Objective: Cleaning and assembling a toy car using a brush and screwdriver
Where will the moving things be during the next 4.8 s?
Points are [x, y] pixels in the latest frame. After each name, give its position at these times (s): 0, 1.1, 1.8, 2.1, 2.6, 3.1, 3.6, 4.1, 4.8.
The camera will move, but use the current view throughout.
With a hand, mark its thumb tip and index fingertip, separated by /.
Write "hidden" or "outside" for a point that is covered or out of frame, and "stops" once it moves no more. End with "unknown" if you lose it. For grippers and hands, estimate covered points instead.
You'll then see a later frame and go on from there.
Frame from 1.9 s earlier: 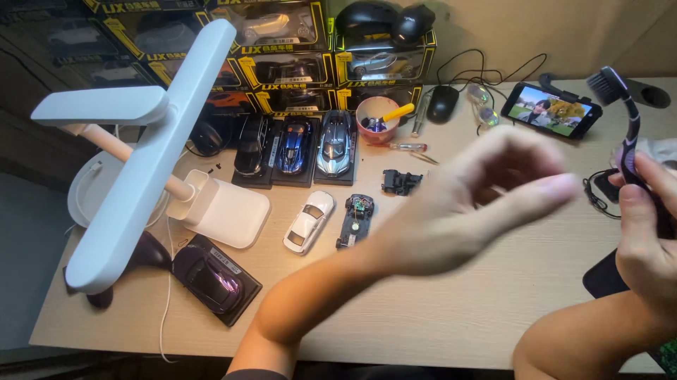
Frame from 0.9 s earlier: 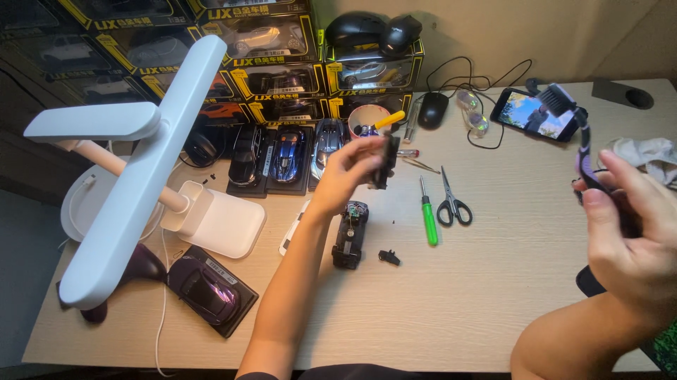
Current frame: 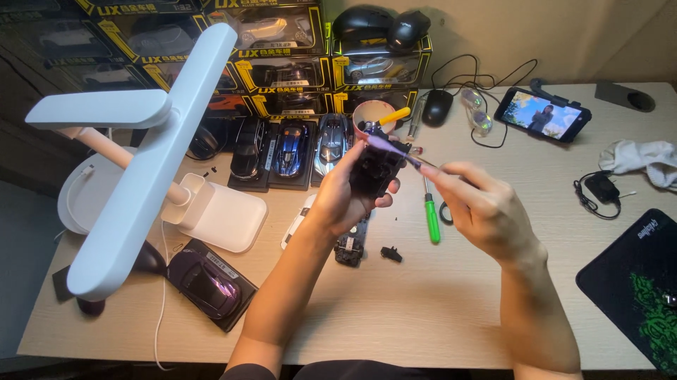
purple and black toothbrush: [425, 169] [416, 184] [424, 181] [427, 174] [410, 188] [407, 191] [409, 195] [415, 190] [447, 185]
left hand: [364, 138]/[392, 148] [363, 139]/[392, 148] [363, 139]/[393, 148] [360, 136]/[393, 144] [344, 134]/[385, 140] [342, 133]/[382, 138] [343, 133]/[381, 139] [347, 134]/[380, 139] [360, 144]/[387, 144]
right hand: [438, 183]/[420, 175] [438, 187]/[421, 181] [443, 188]/[424, 183] [441, 189]/[421, 182] [429, 194]/[409, 194] [428, 198]/[411, 198] [430, 201]/[414, 202] [439, 200]/[418, 203] [469, 197]/[454, 184]

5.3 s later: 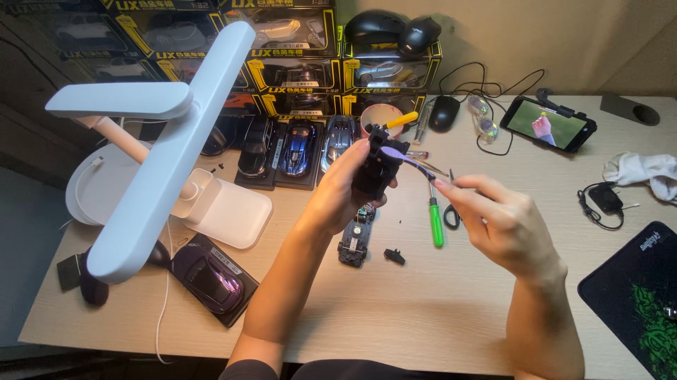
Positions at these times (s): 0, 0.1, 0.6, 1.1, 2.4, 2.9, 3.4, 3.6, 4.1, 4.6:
purple and black toothbrush: [438, 182] [436, 185] [428, 187] [450, 177] [410, 178] [400, 189] [401, 191] [389, 197] [386, 200] [421, 181]
black toy car seat interior: [379, 164] [377, 164] [374, 162] [381, 162] [385, 144] [364, 136] [356, 130] [353, 129] stops
left hand: [369, 143]/[394, 146] [367, 141]/[393, 143] [362, 140]/[381, 144] [371, 148]/[389, 147] [385, 155]/[376, 112] [365, 148]/[361, 112] [354, 145]/[353, 109] [350, 142]/[347, 109] [341, 137]/[339, 103] [332, 131]/[342, 111]
right hand: [457, 197]/[442, 183] [455, 201]/[439, 186] [446, 194]/[430, 190] [466, 192]/[455, 176] [425, 199]/[405, 181] [412, 210]/[394, 192] [413, 210]/[394, 196] [401, 215]/[385, 201] [401, 212]/[386, 202] [433, 200]/[414, 188]

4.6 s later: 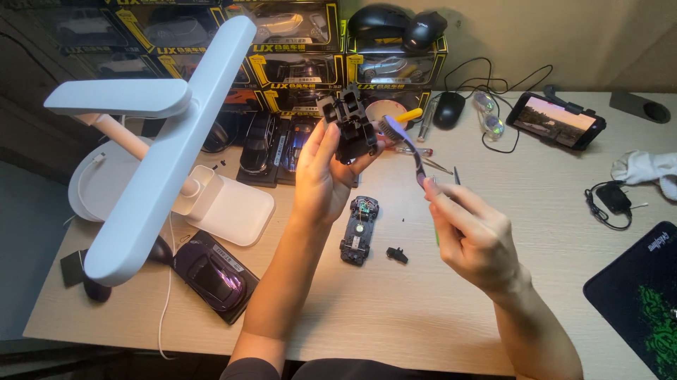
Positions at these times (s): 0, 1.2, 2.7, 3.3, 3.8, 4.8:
purple and black toothbrush: [423, 180] [434, 194] [409, 193] [402, 197] [395, 203] [538, 166]
black toy car seat interior: [349, 126] [369, 160] [371, 159] [372, 153] [365, 142] [345, 136]
left hand: [332, 129]/[343, 109] [362, 149]/[370, 167] [351, 138]/[404, 139] [317, 150]/[398, 150] [309, 134]/[391, 130] [330, 142]/[360, 135]
right hand: [436, 201]/[416, 188] [458, 210]/[436, 195] [430, 205]/[406, 194] [414, 213]/[393, 200] [417, 209]/[395, 204] [544, 193]/[539, 165]

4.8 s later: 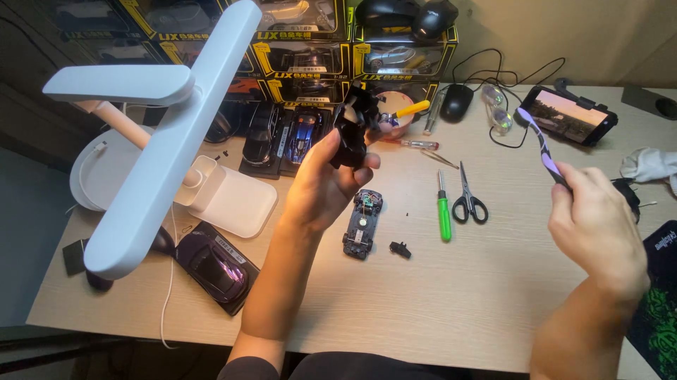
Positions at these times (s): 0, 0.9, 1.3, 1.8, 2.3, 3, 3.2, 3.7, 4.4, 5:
purple and black toothbrush: [550, 163] [519, 198] [521, 204] stops
black toy car seat interior: [353, 128] [358, 231] [359, 222] [363, 230] [362, 229] [365, 218] stops
toy car chassis with circuit board: [362, 224] [362, 224] [362, 224] [362, 224] [362, 224] [370, 211] stops
left hand: [338, 134]/[369, 127] [347, 228]/[350, 224] [351, 216]/[352, 210] [356, 224]/[351, 220] [354, 222]/[351, 216] [367, 227]/[353, 213] [365, 229]/[351, 207] [363, 228]/[351, 207] [364, 224]/[350, 208] [357, 214]/[356, 209]
right hand: [555, 191]/[551, 162] [516, 216]/[523, 201] [391, 212]/[384, 201] [381, 217]/[378, 201] [381, 219]/[382, 200] [382, 214]/[382, 198] [382, 213]/[382, 196] [382, 212]/[381, 199] [382, 215]/[387, 189] [383, 212]/[382, 203]

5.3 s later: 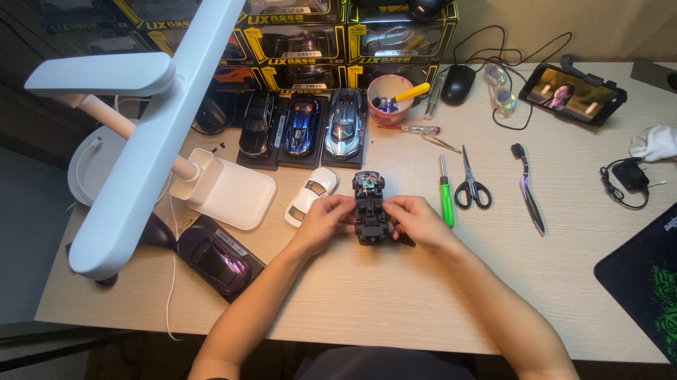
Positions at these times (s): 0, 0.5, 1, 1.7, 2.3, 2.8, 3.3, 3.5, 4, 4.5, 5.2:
black toy car seat interior: [369, 218] [367, 223] [368, 235] [364, 218] [366, 227] [367, 224] [369, 223] [370, 225] [369, 231] stops
toy car chassis with circuit board: [369, 208] [367, 211] [367, 224] [367, 208] [367, 214] [368, 211] [369, 210] [370, 213] [370, 217] stops
left hand: [357, 203]/[360, 202] [355, 203]/[358, 205] [362, 218]/[359, 221] [359, 210]/[365, 201] [369, 227]/[368, 209] [367, 223]/[368, 211] [361, 217]/[369, 210] [360, 219]/[367, 211] [358, 224]/[366, 216] [356, 210]/[363, 219] [354, 208]/[358, 213]
right hand: [386, 206]/[377, 208] [380, 208]/[372, 214] [375, 216]/[377, 226] [378, 217]/[372, 211] [368, 225]/[366, 215] [370, 225]/[368, 213] [379, 218]/[368, 211] [379, 220]/[370, 213] [381, 224]/[372, 218] [382, 213]/[371, 222] [380, 214]/[375, 228]

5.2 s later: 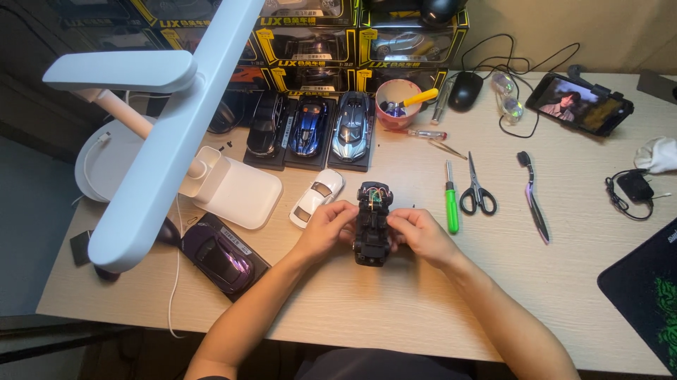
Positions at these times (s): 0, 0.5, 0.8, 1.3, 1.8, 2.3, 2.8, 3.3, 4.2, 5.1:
black toy car seat interior: [371, 236] [372, 248] [373, 249] [374, 244] [374, 244] [371, 220] [371, 220] [341, 199] [361, 225] [361, 225]
toy car chassis with circuit board: [372, 224] [372, 234] [372, 235] [374, 230] [373, 230] [372, 209] [372, 208] [342, 188] [363, 216] [363, 215]
small black dashboard piece: hidden hidden hidden hidden hidden hidden hidden [406, 243] [404, 241] [402, 222]
left hand: [359, 211]/[363, 216] [370, 230]/[363, 228] [367, 229]/[361, 229] [364, 217]/[367, 221] [366, 220]/[368, 220] [372, 230]/[367, 203] [371, 228]/[364, 202] [332, 201]/[333, 182] [362, 233]/[353, 211] [333, 202]/[311, 176]
right hand: [385, 217]/[380, 231] [375, 231]/[377, 238] [375, 231]/[379, 238] [379, 222]/[377, 231] [378, 221]/[375, 232] [378, 228]/[376, 199] [376, 231]/[378, 198] [457, 177]/[451, 167] [405, 250]/[402, 236] [403, 228]/[393, 215]

